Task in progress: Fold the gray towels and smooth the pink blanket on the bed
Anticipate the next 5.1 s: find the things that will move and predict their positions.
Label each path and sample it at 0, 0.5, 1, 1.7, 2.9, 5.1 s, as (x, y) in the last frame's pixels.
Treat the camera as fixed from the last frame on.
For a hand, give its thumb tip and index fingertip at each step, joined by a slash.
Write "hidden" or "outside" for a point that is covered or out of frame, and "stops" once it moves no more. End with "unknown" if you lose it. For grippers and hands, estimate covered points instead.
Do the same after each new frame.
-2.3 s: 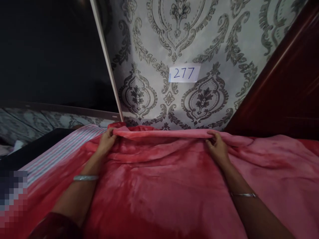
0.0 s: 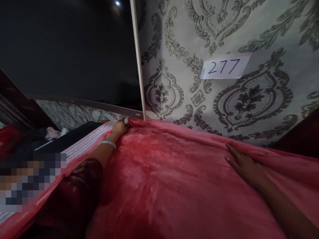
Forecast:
pink fleece blanket: (192, 189) (187, 189) (188, 190) (197, 197) outside outside
left hand: (128, 126)/(123, 120) (126, 122)/(123, 121) (128, 134)/(127, 130) (113, 155)/(112, 147) outside unknown

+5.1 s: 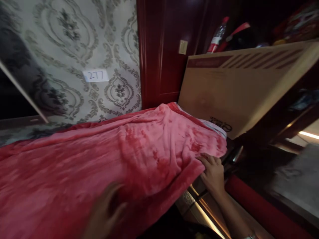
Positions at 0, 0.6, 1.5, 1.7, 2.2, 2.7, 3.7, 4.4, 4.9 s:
pink fleece blanket: (105, 169) (118, 154) (109, 156) (109, 156) (107, 163) (118, 164) (119, 153) (119, 153) (120, 157)
right hand: (201, 167)/(195, 158) (217, 144)/(213, 136) (233, 135)/(233, 136) (232, 137)/(231, 137) (221, 135)/(224, 131) (165, 139)/(163, 133) (173, 114)/(174, 111) (171, 117)/(171, 117) (181, 108)/(181, 107)

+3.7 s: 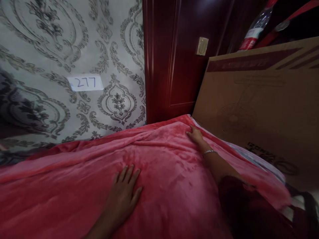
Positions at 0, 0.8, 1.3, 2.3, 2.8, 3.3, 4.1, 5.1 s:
pink fleece blanket: (112, 186) (112, 186) (114, 190) (114, 183) (112, 185) (111, 199) (109, 238) (106, 193)
left hand: (139, 186)/(140, 171) (138, 187)/(140, 171) (138, 189)/(143, 172) (139, 186)/(142, 171) (139, 185)/(143, 170) (141, 189)/(142, 171) (80, 211)/(87, 189) (36, 168)/(43, 166)
right hand: (188, 131)/(189, 127) (185, 137)/(186, 136) (198, 123)/(199, 122) (223, 150)/(223, 151) (233, 152)/(234, 155) unknown

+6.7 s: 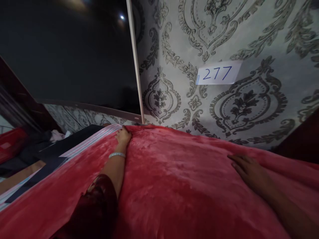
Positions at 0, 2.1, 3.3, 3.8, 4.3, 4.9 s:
pink fleece blanket: (182, 189) (186, 187) (187, 188) (184, 191) (195, 188) (216, 196)
left hand: (130, 131)/(124, 126) (125, 125)/(122, 122) (116, 130)/(111, 128) (112, 133)/(109, 131) unknown
right hand: (231, 162)/(226, 157) (231, 162)/(226, 157) (231, 162)/(226, 157) (231, 159)/(225, 154) (230, 156)/(226, 150) (239, 154)/(231, 146)

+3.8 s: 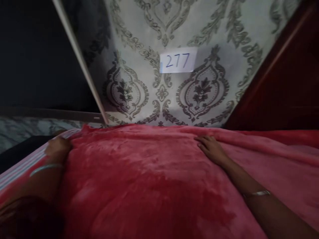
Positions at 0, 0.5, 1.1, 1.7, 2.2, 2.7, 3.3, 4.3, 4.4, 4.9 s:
pink fleece blanket: (164, 183) (172, 178) (190, 179) (182, 176) (186, 177) (186, 175) (187, 176) (185, 173) stops
right hand: (198, 143)/(193, 139) (197, 140)/(193, 135) (203, 137)/(197, 132) outside outside outside outside outside unknown

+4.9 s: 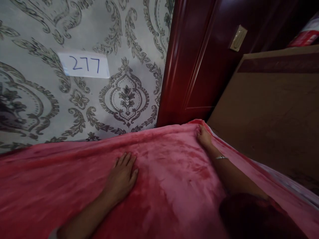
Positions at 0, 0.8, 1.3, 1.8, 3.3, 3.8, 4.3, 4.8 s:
right hand: (196, 132)/(197, 124) (174, 129)/(172, 127) (174, 129)/(171, 126) (157, 131)/(154, 128) (194, 125)/(196, 122) (191, 127)/(193, 122) (199, 138)/(199, 134) (216, 148)/(213, 143)

